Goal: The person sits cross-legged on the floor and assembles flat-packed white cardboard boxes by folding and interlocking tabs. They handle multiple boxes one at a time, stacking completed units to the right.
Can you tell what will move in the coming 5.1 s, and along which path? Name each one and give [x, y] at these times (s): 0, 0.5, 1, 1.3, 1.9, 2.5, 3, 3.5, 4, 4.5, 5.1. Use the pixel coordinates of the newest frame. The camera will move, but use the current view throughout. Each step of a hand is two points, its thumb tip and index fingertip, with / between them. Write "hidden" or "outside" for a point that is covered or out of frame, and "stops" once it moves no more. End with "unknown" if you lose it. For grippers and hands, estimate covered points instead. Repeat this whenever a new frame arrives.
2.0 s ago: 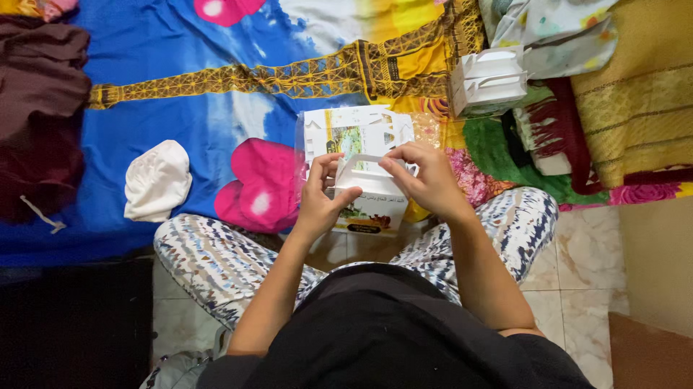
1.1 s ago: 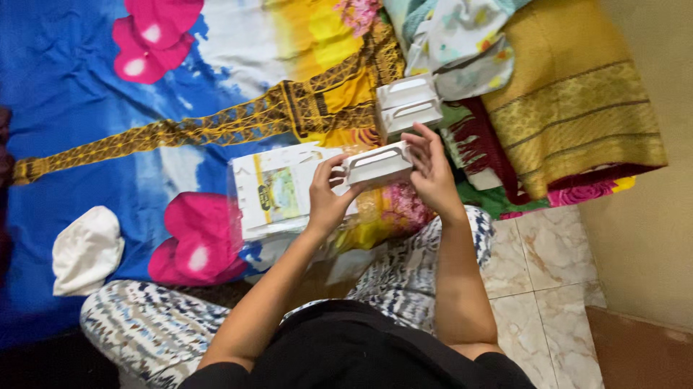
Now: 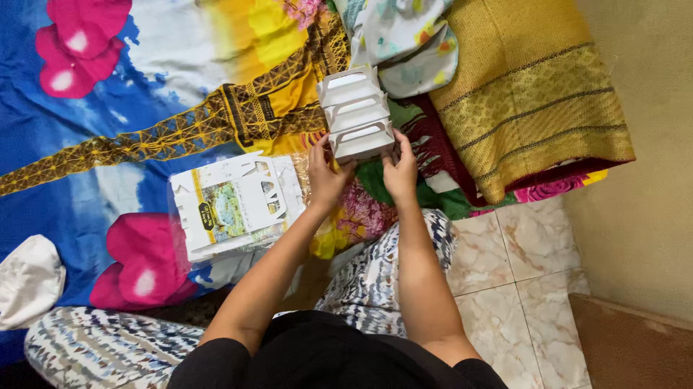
white cardboard gift box with handle: [231, 205] [231, 205] [231, 205] [237, 204] [184, 250] [176, 258] [199, 256] [197, 247] [230, 247] [194, 263] [142, 310]
left hand: [354, 162]/[329, 133] [279, 199]/[257, 180] [256, 236]/[226, 219] [257, 233]/[213, 211] [279, 245]/[178, 209] [267, 266]/[183, 201] [220, 242]/[218, 227] [221, 237]/[213, 222] [205, 259]/[168, 223] [227, 261]/[193, 239] [208, 283]/[160, 276]
right hand: [382, 150]/[390, 129] [394, 171]/[395, 147] [301, 189]/[312, 169] [303, 180]/[309, 174] [260, 225]/[263, 220] [251, 249]/[251, 204] [280, 216]/[275, 212] [269, 226]/[283, 188] [280, 217]/[281, 195] [297, 209]/[291, 184] [256, 277]/[267, 222]

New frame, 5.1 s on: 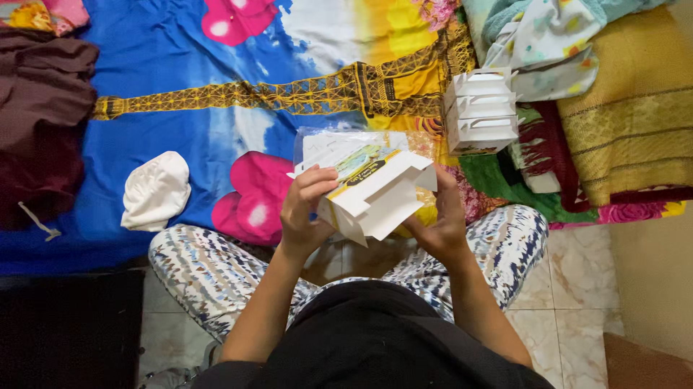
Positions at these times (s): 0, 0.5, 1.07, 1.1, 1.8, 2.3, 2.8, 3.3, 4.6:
white cardboard gift box with handle: [370, 189] [368, 201] [363, 198] [363, 198] [369, 206] [368, 209] [370, 212] [371, 216] [383, 220]
left hand: [352, 208]/[331, 184] [354, 234]/[317, 203] [338, 212]/[337, 198] [338, 212]/[338, 198] [356, 224]/[354, 213] [345, 222]/[336, 198] [353, 223]/[343, 210] [354, 238]/[339, 214] [358, 233]/[348, 221]
right hand: [396, 213]/[423, 166] [398, 217]/[422, 192] [397, 218]/[415, 189] [396, 219]/[415, 190] [394, 227]/[396, 209] [396, 227]/[399, 212] [396, 225]/[399, 202] [395, 232]/[405, 207] [411, 235]/[408, 224]

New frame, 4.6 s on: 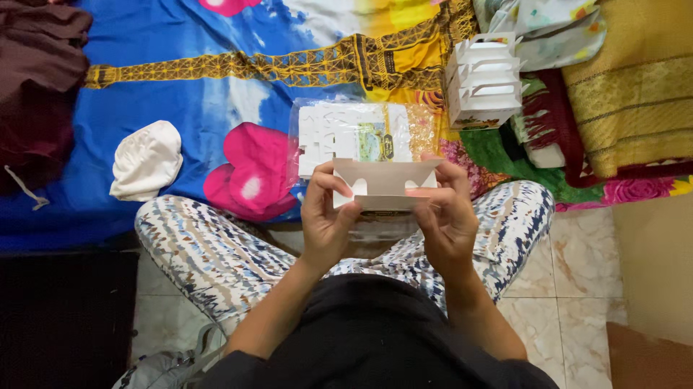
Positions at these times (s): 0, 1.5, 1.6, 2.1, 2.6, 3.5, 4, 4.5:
white cardboard gift box with handle: [384, 190] [374, 167] [369, 162] [382, 167] [387, 190] [380, 190] [382, 190] [374, 177]
left hand: [357, 203]/[347, 192] [371, 193]/[359, 171] [373, 186]/[357, 168] [399, 207]/[360, 172] [380, 210]/[362, 175] [375, 200]/[357, 191] [364, 188]/[363, 173] [373, 200]/[350, 174]
right hand: [414, 205]/[411, 195] [406, 190]/[430, 158] [391, 196]/[412, 165] [385, 198]/[418, 158] [410, 201]/[408, 183] [393, 204]/[398, 186] [390, 211]/[401, 185] [421, 184]/[424, 177]

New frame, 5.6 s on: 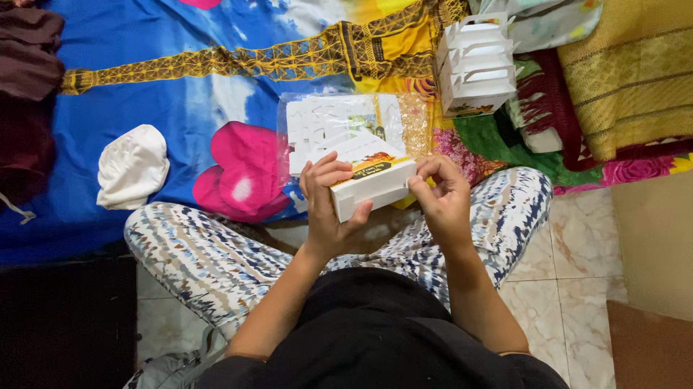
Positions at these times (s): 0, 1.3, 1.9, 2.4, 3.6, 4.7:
white cardboard gift box with handle: [368, 176] [363, 185] [370, 164] [373, 163] [378, 185] [384, 178]
left hand: [370, 202]/[347, 174] [346, 187]/[336, 161] [335, 181]/[324, 144] [332, 184]/[325, 149] [363, 206]/[346, 179] [323, 182]/[321, 159]
right hand: [411, 180]/[420, 180] [378, 205]/[391, 173] [390, 204]/[391, 191] [390, 207]/[395, 193] [394, 205]/[424, 177] [418, 175]/[428, 142]

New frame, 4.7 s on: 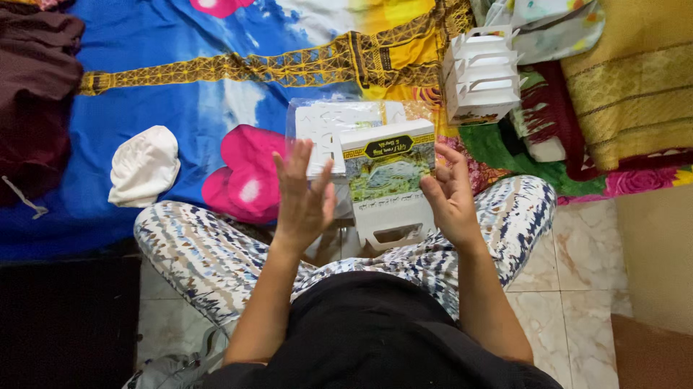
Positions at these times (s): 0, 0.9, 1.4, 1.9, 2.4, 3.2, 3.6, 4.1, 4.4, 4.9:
white cardboard gift box with handle: [390, 182] [396, 204] [396, 207] [388, 199] [383, 213] [388, 207] [380, 206] [381, 205] [377, 205] [372, 204]
left hand: [329, 184]/[330, 161] [362, 220]/[344, 174] [361, 228]/[349, 219] [356, 221]/[354, 198] [344, 234]/[359, 192] [354, 212]/[343, 183] [352, 203]/[348, 180] [351, 205]/[347, 187] [347, 201]/[346, 184] [341, 199]/[341, 185]
right hand: [424, 179]/[434, 147] [416, 211]/[456, 176] [413, 214]/[429, 198] [414, 212]/[424, 197] [399, 240]/[399, 200] [418, 213]/[435, 192] [409, 208]/[420, 179] [401, 216]/[405, 181] [390, 227]/[390, 189] [381, 223]/[376, 201]

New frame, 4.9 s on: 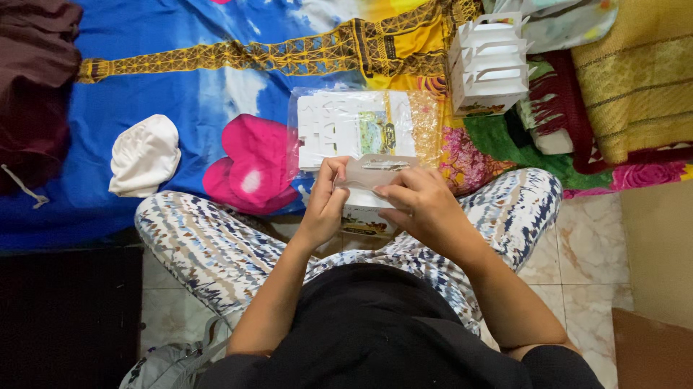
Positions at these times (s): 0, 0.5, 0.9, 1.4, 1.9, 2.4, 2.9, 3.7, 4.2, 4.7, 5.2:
white cardboard gift box with handle: [375, 197] [371, 178] [353, 157] [379, 192] [365, 168] [380, 181] [377, 179] [373, 191] stops
left hand: [343, 191]/[343, 177] [345, 182]/[329, 169] [339, 176]/[311, 167] [358, 236]/[331, 138] [362, 189]/[316, 142] [357, 188]/[334, 155] [361, 196]/[332, 169] [354, 178]/[347, 158] [351, 176]/[345, 163] [349, 175]/[343, 163] [360, 180]/[352, 167]
right hand: [383, 216]/[379, 193] [400, 176]/[413, 143] [351, 219]/[412, 142] [406, 244]/[413, 135] [403, 191]/[414, 145] [411, 179]/[421, 144] [412, 175]/[424, 161] [405, 188]/[399, 177] [394, 188]/[399, 182] [381, 207]/[378, 176] [382, 202]/[366, 175]

